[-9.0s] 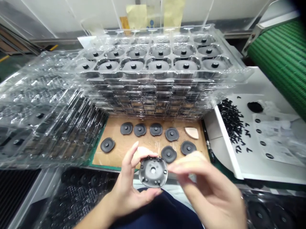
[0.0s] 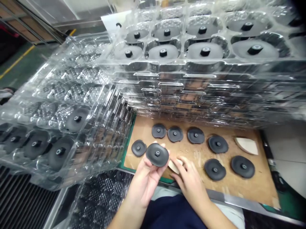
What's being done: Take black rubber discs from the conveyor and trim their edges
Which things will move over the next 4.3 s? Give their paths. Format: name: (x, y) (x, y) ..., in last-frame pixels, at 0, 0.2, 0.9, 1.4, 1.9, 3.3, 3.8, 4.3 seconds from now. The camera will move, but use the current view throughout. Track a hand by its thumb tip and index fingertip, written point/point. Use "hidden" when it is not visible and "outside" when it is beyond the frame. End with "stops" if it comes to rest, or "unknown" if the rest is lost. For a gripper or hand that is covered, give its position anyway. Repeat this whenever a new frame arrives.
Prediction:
black rubber disc: (157, 155) (156, 156) (170, 174) (175, 173) (173, 169) (158, 167) (161, 170) (156, 161)
cream wedge-shaped sponge: (174, 167) (172, 159) (171, 171) (174, 189) (190, 175) (164, 189) (172, 176) (183, 186)
left hand: (149, 156)/(155, 143) (148, 158)/(152, 145) (176, 182)/(172, 153) (176, 189)/(175, 155) (172, 177)/(168, 148) (164, 175)/(157, 147) (162, 184)/(158, 150) (156, 167)/(154, 141)
right hand: (175, 169)/(172, 158) (173, 161)/(171, 154) (172, 175)/(160, 174) (184, 188)/(171, 184) (191, 184)/(179, 178) (164, 185)/(152, 179) (187, 187)/(174, 179) (181, 177)/(172, 175)

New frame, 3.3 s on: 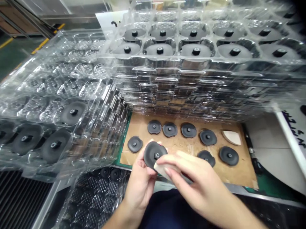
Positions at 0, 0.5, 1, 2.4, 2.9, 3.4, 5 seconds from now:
black rubber disc: (155, 156) (159, 155) (154, 150) (164, 165) (176, 181) (175, 162) (171, 176)
cream wedge-shaped sponge: (163, 170) (169, 158) (178, 172) (192, 157) (164, 160) (159, 181) (166, 163)
left hand: (162, 160)/(154, 139) (160, 165)/(155, 139) (154, 153)/(150, 133) (159, 172)/(166, 146) (174, 181)/(178, 154) (172, 163)/(175, 164) (172, 167)/(172, 145)
right hand: (162, 167)/(151, 163) (183, 166)/(171, 159) (176, 165)/(168, 164) (191, 156)/(185, 147) (185, 172)/(166, 173) (178, 177)/(161, 180) (180, 158)/(164, 164)

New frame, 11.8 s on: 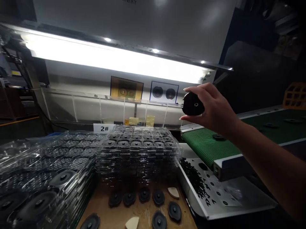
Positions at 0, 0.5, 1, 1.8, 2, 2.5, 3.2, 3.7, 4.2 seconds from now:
black rubber disc: (194, 104) (199, 96) (160, 227) (122, 203) (119, 198) (124, 197) (124, 206) (127, 202) (118, 204)
cream wedge-shaped sponge: (132, 223) (132, 223) (132, 223) (135, 221) outside (120, 198) (131, 212) (131, 206) outside
right hand: (181, 118)/(183, 93) (182, 107)/(186, 80) outside/(148, 222) (136, 218)/(135, 213) outside/(131, 227) (122, 195)/(116, 193) (133, 207)/(127, 204) (135, 207)/(130, 200) (133, 228)/(130, 224)

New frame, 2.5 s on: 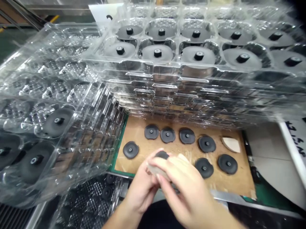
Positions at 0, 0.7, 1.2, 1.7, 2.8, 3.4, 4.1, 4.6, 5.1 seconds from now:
black rubber disc: (162, 158) (168, 198) (171, 187) (153, 162) (158, 183) (157, 179) (162, 189) hidden hidden
cream wedge-shaped sponge: (157, 170) (182, 216) (181, 198) (169, 164) (156, 207) (173, 164) (187, 168) hidden hidden
left hand: (160, 169)/(161, 149) (162, 223)/(167, 170) (164, 209)/(165, 163) (146, 168)/(152, 152) (161, 196)/(159, 164) (148, 185)/(155, 158) (157, 207)/(160, 164) unknown
right hand: (160, 170)/(148, 162) (189, 215)/(175, 207) (192, 211)/(179, 200) (171, 166)/(167, 159) (172, 212)/(156, 211) (174, 167)/(172, 159) (189, 167)/(181, 164) (181, 228)/(156, 210) (174, 210)/(154, 197)

